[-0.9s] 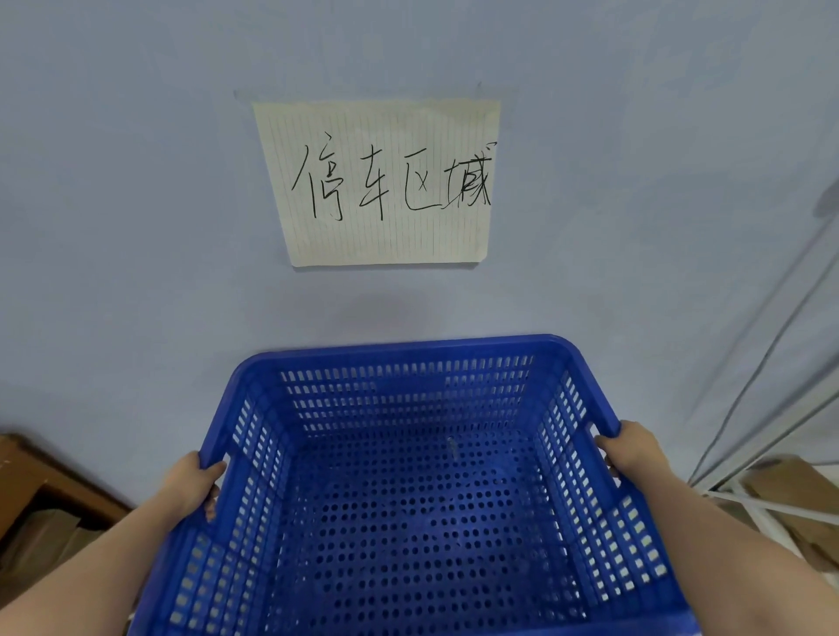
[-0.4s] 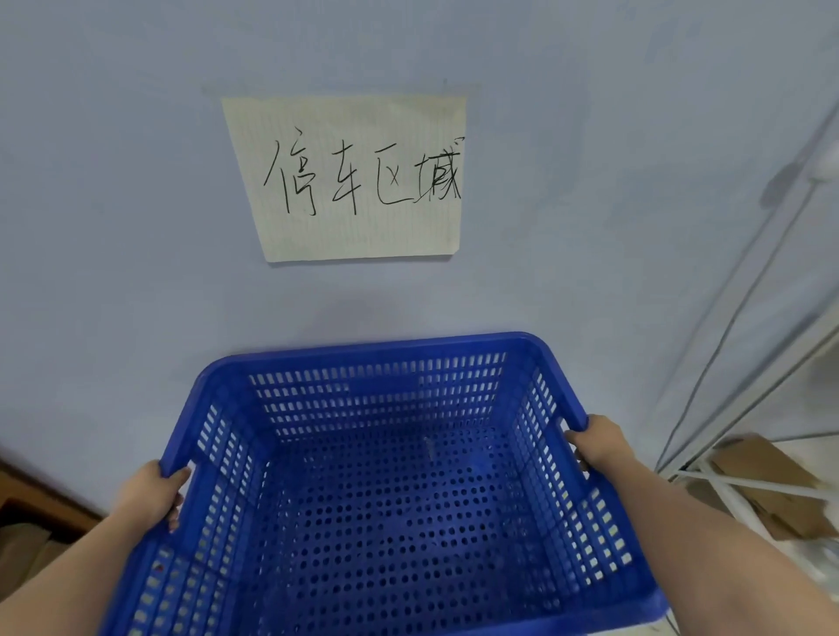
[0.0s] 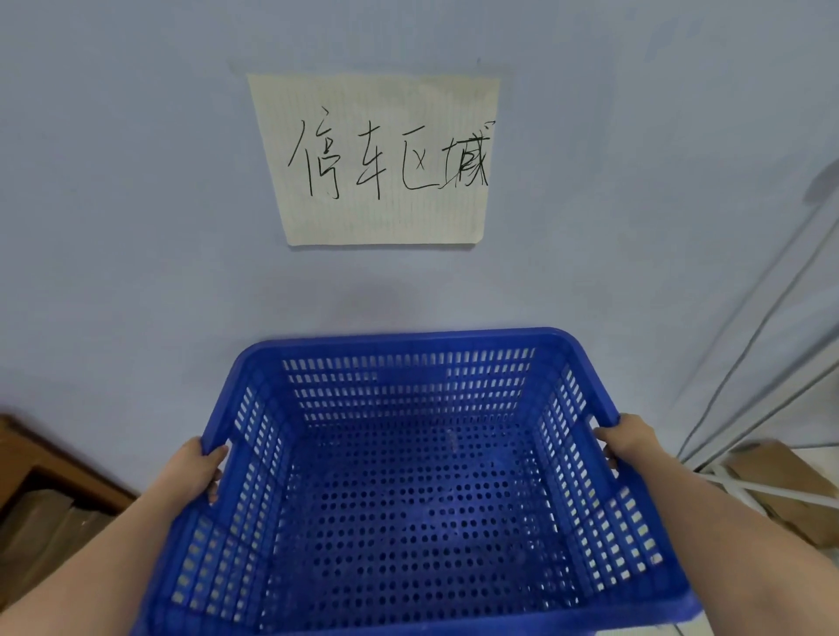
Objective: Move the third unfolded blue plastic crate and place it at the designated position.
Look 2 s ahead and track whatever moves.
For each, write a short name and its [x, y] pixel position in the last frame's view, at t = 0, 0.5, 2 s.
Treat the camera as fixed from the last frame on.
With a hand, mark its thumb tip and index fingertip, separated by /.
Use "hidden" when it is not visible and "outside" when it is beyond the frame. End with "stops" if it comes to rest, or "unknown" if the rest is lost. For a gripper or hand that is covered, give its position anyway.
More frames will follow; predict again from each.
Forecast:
left hand: [218, 450]/[212, 460] [225, 434]/[220, 445] [221, 471]/[200, 459]
right hand: [600, 437]/[606, 439] [599, 428]/[602, 435] [611, 472]/[627, 463]

